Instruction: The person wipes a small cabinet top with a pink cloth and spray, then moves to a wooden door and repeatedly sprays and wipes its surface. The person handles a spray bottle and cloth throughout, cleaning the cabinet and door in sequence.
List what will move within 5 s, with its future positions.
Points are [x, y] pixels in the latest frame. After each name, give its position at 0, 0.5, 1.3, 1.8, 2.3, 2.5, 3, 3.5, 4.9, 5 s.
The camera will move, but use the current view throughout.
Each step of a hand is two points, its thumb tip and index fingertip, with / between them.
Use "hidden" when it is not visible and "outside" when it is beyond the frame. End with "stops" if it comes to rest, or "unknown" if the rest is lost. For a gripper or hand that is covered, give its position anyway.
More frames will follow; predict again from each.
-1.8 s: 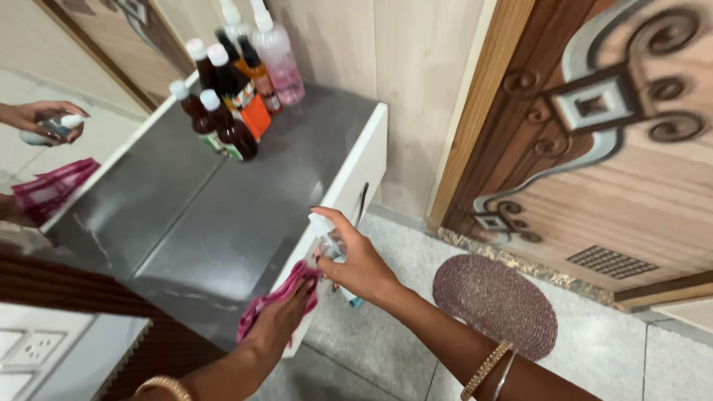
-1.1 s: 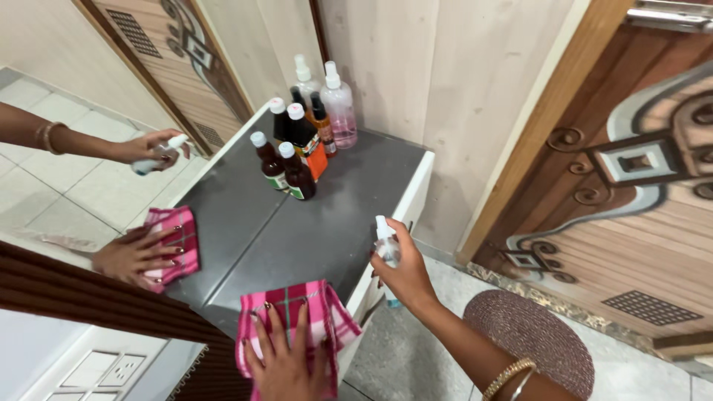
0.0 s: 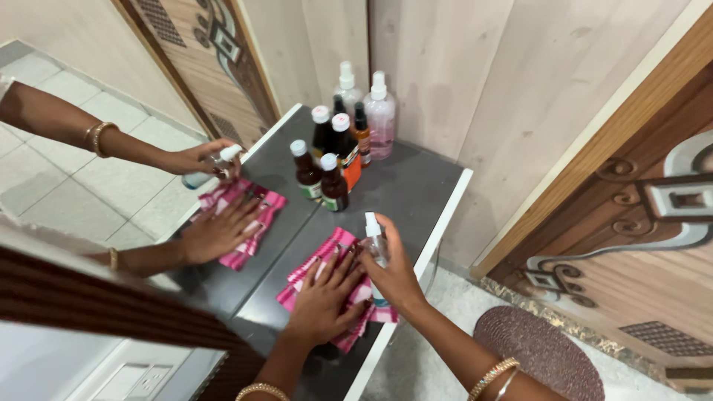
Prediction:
pink checked cloth: [332, 285] [319, 317] [338, 275] [320, 310] [306, 310] [293, 294] [342, 289] [334, 271] [364, 255] [383, 242]
small clear spray bottle with blue liquid: [377, 254] [375, 271] [376, 247] [367, 284] [338, 311] [338, 300] [395, 274] [399, 271] [427, 239] [433, 237]
left hand: [364, 303]/[362, 263] [346, 320]/[325, 289] [366, 274]/[357, 243] [313, 319]/[311, 306] [278, 309]/[303, 295] [288, 308]/[288, 280] [374, 296]/[368, 263] [363, 274]/[356, 242] [395, 270]/[393, 234] [414, 256]/[413, 223]
right hand: [363, 251]/[376, 216] [364, 265]/[381, 234] [363, 245]/[374, 208] [354, 271]/[358, 236] [325, 320]/[324, 280] [330, 304]/[327, 270] [383, 258]/[389, 226] [387, 258]/[392, 226] [414, 223]/[419, 192] [421, 222]/[426, 193]

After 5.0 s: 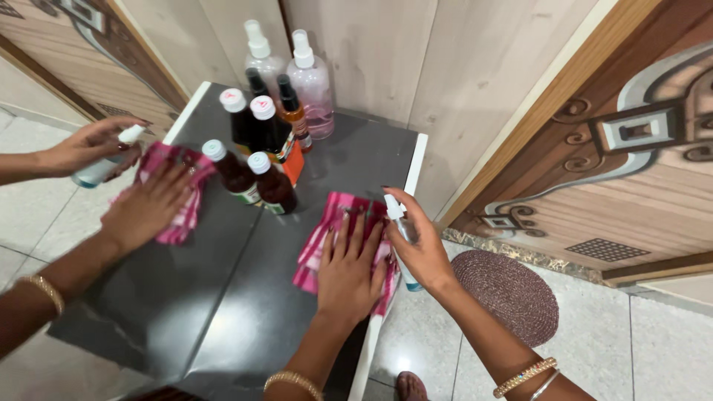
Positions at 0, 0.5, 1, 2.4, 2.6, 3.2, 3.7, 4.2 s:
pink checked cloth: [348, 251] [379, 182] [327, 275] [378, 199] [384, 182] [356, 148] [384, 152] [345, 262]
small clear spray bottle with blue liquid: [402, 238] [417, 196] [410, 242] [476, 197] [466, 183] [470, 150] [490, 162] [467, 217]
left hand: [384, 259]/[377, 222] [401, 201]/[402, 171] [355, 298]/[352, 251] [401, 208]/[394, 173] [410, 189]/[404, 158] [389, 126]/[370, 138] [406, 162]/[407, 134] [346, 265]/[338, 249]
right hand: [387, 224]/[385, 190] [403, 187]/[402, 152] [392, 224]/[392, 186] [460, 184]/[461, 149] [451, 172]/[451, 141] [453, 140]/[453, 103] [474, 147]/[476, 111] [445, 196]/[442, 147]

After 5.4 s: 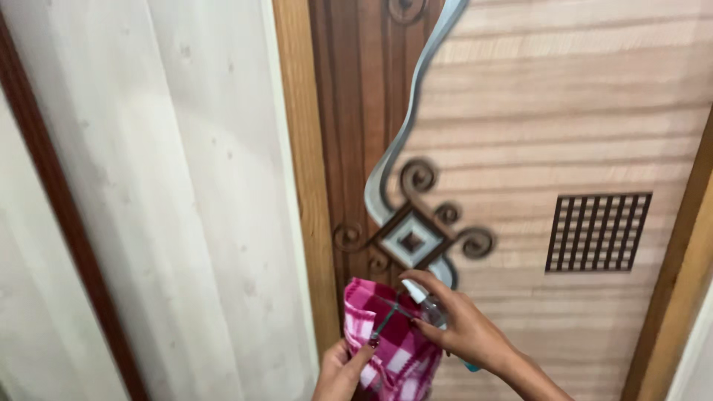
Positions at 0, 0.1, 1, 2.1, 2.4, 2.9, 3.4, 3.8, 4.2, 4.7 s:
pink checked cloth: [388, 340] [385, 296] [413, 76] [419, 19] outside outside outside outside outside outside
small clear spray bottle with blue liquid: [437, 317] [435, 278] [485, 112] outside outside outside outside outside outside outside
left hand: [373, 345]/[377, 331] [366, 301]/[359, 277] [443, 69]/[425, 38] [441, 22]/outside outside outside outside outside outside outside
right hand: [410, 323]/[401, 273] [413, 287]/[402, 238] [471, 104]/[477, 70] outside outside outside outside outside outside outside

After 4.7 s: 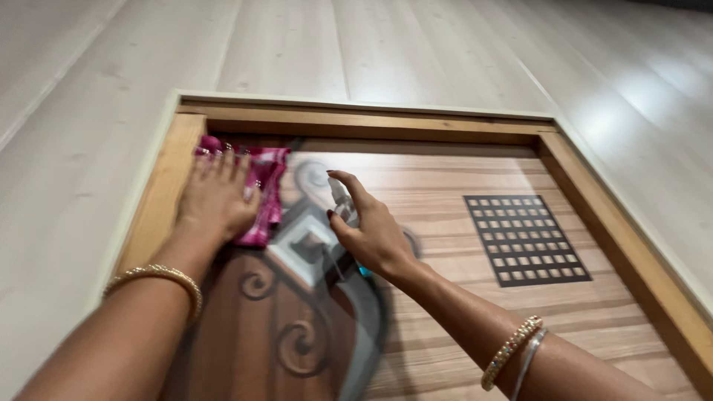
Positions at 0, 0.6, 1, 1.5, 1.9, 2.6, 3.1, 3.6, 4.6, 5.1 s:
pink checked cloth: [243, 192] [262, 317] [243, 271] [416, 270] [317, 232] [252, 247] [442, 293] [396, 316] outside outside
small clear spray bottle with blue liquid: [349, 219] [350, 228] [380, 233] [425, 236] [390, 247] [369, 245] [463, 246] [418, 256] [337, 395] outside
left hand: [256, 188]/[244, 151] [294, 325]/[279, 269] [282, 261]/[255, 222] [427, 284]/[428, 236] [339, 232]/[328, 190] [273, 241]/[244, 209] [468, 297]/[455, 240] [429, 331]/[410, 256] outside outside/[494, 392]
right hand: [334, 219]/[332, 175] [333, 229]/[332, 181] [359, 228]/[357, 181] [406, 234]/[405, 183] [372, 244]/[373, 197] [348, 239]/[351, 195] [447, 241]/[447, 196] [402, 252]/[406, 200] outside/[313, 326] outside/[536, 367]

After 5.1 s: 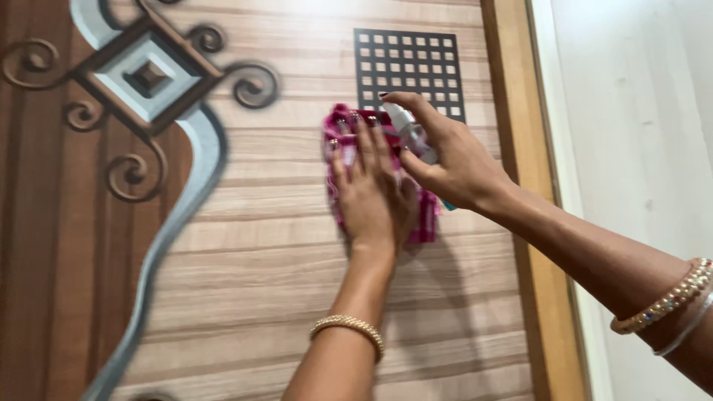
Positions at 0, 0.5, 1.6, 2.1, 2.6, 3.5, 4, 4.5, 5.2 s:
pink checked cloth: [377, 176] [432, 250] [108, 392] [339, 283] [224, 203] [108, 39] [199, 123] [294, 212] [252, 170]
small clear spray bottle with blue liquid: [417, 145] [450, 197] [225, 325] [379, 292] [360, 134] [265, 11] [321, 110] [377, 208] [352, 142]
left hand: [410, 174]/[370, 127] [469, 258]/[453, 202] [151, 385]/[94, 331] [373, 282]/[340, 237] [238, 213]/[236, 161] [148, 36]/outside unknown
right hand: [409, 156]/[392, 98] [432, 199]/[428, 139] [210, 340]/[208, 267] [370, 302]/[359, 239] [345, 144]/[332, 80] [250, 11]/outside unknown

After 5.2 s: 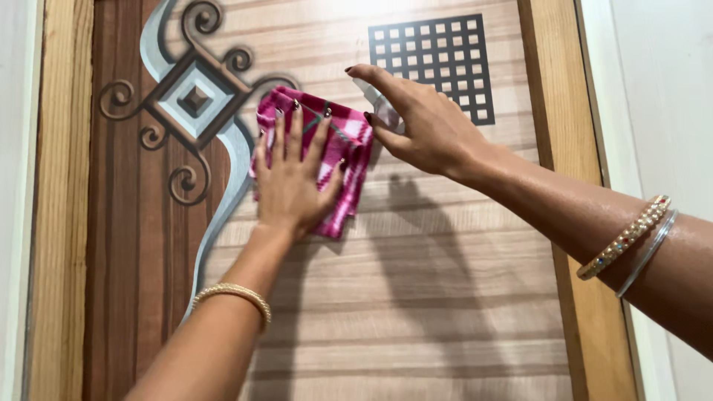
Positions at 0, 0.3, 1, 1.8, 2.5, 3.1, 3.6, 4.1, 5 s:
pink checked cloth: [312, 159] [164, 112] outside outside [348, 15] [142, 39] [290, 66] [281, 77] [259, 26]
small clear spray bottle with blue liquid: [388, 115] [363, 74] outside outside outside outside outside outside outside
left hand: [334, 168]/[320, 117] [204, 110]/[166, 73] outside outside [371, 3]/outside [163, 18]/[117, 3] [305, 68]/[279, 22] [302, 83]/[263, 43] [281, 4]/outside
right hand: [369, 128]/[347, 71] [350, 86]/[325, 25] outside outside outside outside outside outside outside

